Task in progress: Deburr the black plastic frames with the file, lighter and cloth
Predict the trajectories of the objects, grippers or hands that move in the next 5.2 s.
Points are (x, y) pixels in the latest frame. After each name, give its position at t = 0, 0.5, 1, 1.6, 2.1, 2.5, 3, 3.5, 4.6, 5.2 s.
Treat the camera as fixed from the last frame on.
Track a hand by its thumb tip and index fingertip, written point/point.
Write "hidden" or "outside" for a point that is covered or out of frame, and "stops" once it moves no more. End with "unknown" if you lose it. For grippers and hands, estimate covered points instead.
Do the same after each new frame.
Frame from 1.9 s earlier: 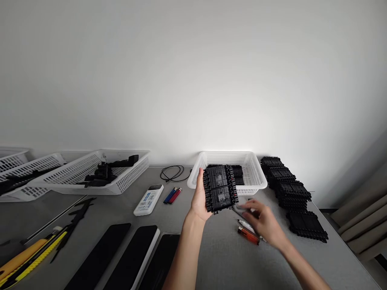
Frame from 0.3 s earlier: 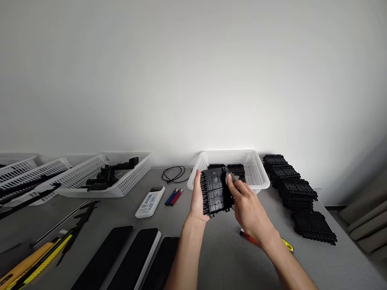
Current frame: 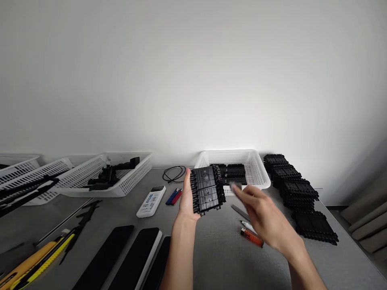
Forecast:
black ribbed plastic frame: (207, 188) (210, 188) (215, 190) (211, 189) (224, 195) (211, 187) (215, 188) (224, 196) (222, 197) (218, 191)
small grey cloth: (235, 188) (229, 180) (234, 174) (229, 177) (232, 178) (224, 192) (229, 203) (232, 175) (227, 177) (224, 189)
left hand: (190, 170)/(207, 171) (195, 170)/(215, 168) (200, 173)/(215, 171) (194, 170)/(214, 169) (212, 173)/(233, 172) (196, 171)/(216, 170) (196, 170)/(216, 169) (213, 173)/(233, 171) (211, 172)/(230, 173) (202, 172)/(220, 175)
right hand: (246, 202)/(229, 186) (236, 202)/(221, 177) (241, 194)/(233, 170) (239, 197)/(227, 178) (239, 197)/(229, 177) (233, 207)/(221, 189) (239, 204)/(226, 204) (236, 192)/(228, 173) (237, 195)/(224, 175) (231, 205)/(220, 188)

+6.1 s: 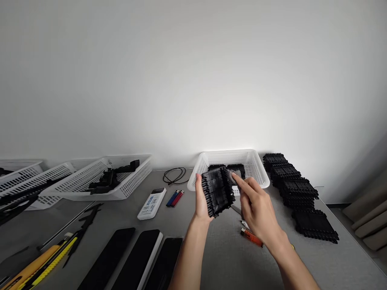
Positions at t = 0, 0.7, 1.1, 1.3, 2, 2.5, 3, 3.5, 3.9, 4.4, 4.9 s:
black ribbed plastic frame: (218, 191) (210, 189) (218, 192) (225, 196) (224, 193) (213, 191) (223, 199) (215, 188) (211, 187) (223, 198) (218, 187)
small grey cloth: (233, 177) (221, 201) (230, 213) (234, 177) (223, 196) (216, 211) (226, 178) (211, 203) (225, 187) (223, 180) (226, 180)
left hand: (199, 174)/(219, 170) (193, 174)/(214, 175) (199, 173)/(221, 174) (211, 175)/(231, 176) (209, 174)/(229, 176) (195, 174)/(216, 173) (212, 176)/(231, 178) (197, 174)/(218, 173) (192, 173)/(221, 173) (215, 176)/(236, 179) (211, 176)/(216, 172)
right hand: (243, 193)/(231, 176) (228, 212)/(216, 197) (236, 210)/(228, 214) (242, 199)/(229, 179) (230, 211)/(216, 195) (226, 223)/(216, 224) (233, 198)/(222, 177) (219, 222)/(206, 201) (233, 212)/(217, 191) (229, 205)/(217, 181) (236, 200)/(224, 179)

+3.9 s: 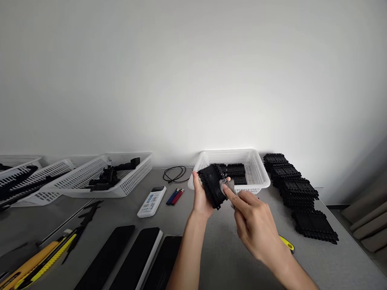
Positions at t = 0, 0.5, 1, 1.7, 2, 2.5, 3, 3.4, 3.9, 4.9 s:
black ribbed plastic frame: (212, 185) (224, 197) (220, 185) (223, 191) (220, 190) (220, 188) (228, 196) (213, 186) (229, 194) (234, 194)
small grey cloth: (227, 186) (225, 178) (228, 178) (238, 174) (238, 185) (244, 170) (238, 175) (229, 202) (239, 172) (240, 171)
left hand: (194, 171)/(223, 172) (217, 175)/(237, 177) (213, 174)/(218, 170) (226, 179)/(222, 173) (220, 176)/(218, 174) (219, 174)/(217, 172) (226, 179)/(227, 174) (208, 173)/(208, 173) (220, 177)/(220, 175) (222, 179)/(225, 174)
right hand: (235, 211)/(219, 190) (231, 203)/(219, 179) (238, 199)/(226, 178) (245, 190)/(234, 175) (245, 203)/(231, 188) (254, 187)/(243, 169) (245, 190)/(232, 174) (244, 216)/(226, 208) (247, 188)/(235, 170) (246, 185)/(234, 171)

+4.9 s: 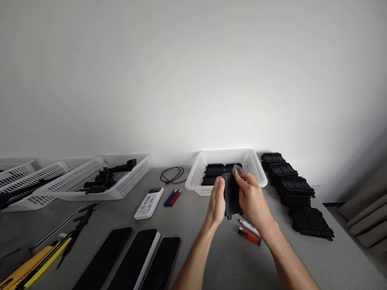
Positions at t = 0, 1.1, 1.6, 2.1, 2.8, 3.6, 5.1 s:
black ribbed plastic frame: (232, 194) (212, 183) (210, 179) (221, 174) (227, 188) (208, 183) (205, 187)
small grey cloth: (237, 171) (223, 194) (220, 208) (230, 191) (243, 168) (228, 187) (257, 205)
left hand: (219, 179)/(222, 174) (192, 173)/(203, 171) (196, 171)/(200, 171) (219, 185)/(215, 171) (230, 184)/(225, 171) (213, 178)/(208, 170) (215, 186)/(204, 194)
right hand: (242, 184)/(231, 170) (240, 215)/(215, 211) (237, 214)/(215, 214) unknown

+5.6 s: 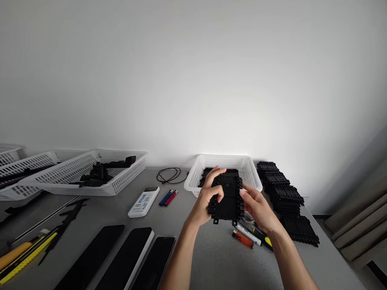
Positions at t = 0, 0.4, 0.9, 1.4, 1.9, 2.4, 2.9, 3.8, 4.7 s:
black ribbed plastic frame: (227, 197) (233, 183) (228, 181) (228, 192) (228, 185) (232, 186) (230, 186) (227, 181) (226, 181)
white marker pen: (248, 234) (248, 234) (248, 234) (248, 234) (248, 234) (248, 234) (248, 234) (245, 233) (277, 182)
left hand: (223, 197)/(223, 204) (222, 184)/(223, 173) (222, 180)/(219, 176) (219, 180)/(218, 178) (219, 181)/(209, 183) (223, 187)/(219, 183) (222, 184)/(223, 174) stops
right hand: (241, 191)/(232, 184) (245, 182)/(243, 176) (237, 188)/(233, 175) (244, 181)/(240, 175) (243, 181)/(242, 173) (248, 180)/(246, 180) (242, 182)/(237, 188) (248, 233)/(247, 233) (280, 181)/(275, 174)

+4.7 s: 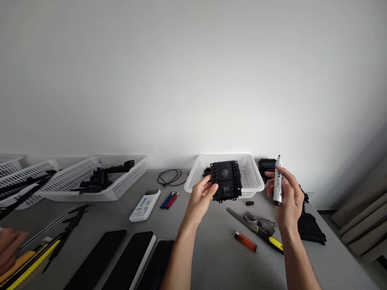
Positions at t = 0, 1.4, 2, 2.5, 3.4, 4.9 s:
black ribbed plastic frame: (226, 180) (229, 183) (228, 184) (229, 185) (237, 194) (225, 189)
white marker pen: (278, 180) (249, 188) (253, 198) (252, 197) (259, 192) (253, 236)
left hand: (220, 183)/(219, 173) (225, 187)/(222, 177) (222, 186)/(217, 177) (223, 187)/(216, 177) (230, 195)/(226, 184) (220, 191)/(217, 184)
right hand: (282, 179)/(276, 171) (238, 189)/(240, 199) (240, 195)/(241, 196) (240, 196)/(241, 197) (248, 188)/(248, 186) (261, 242)/(251, 234)

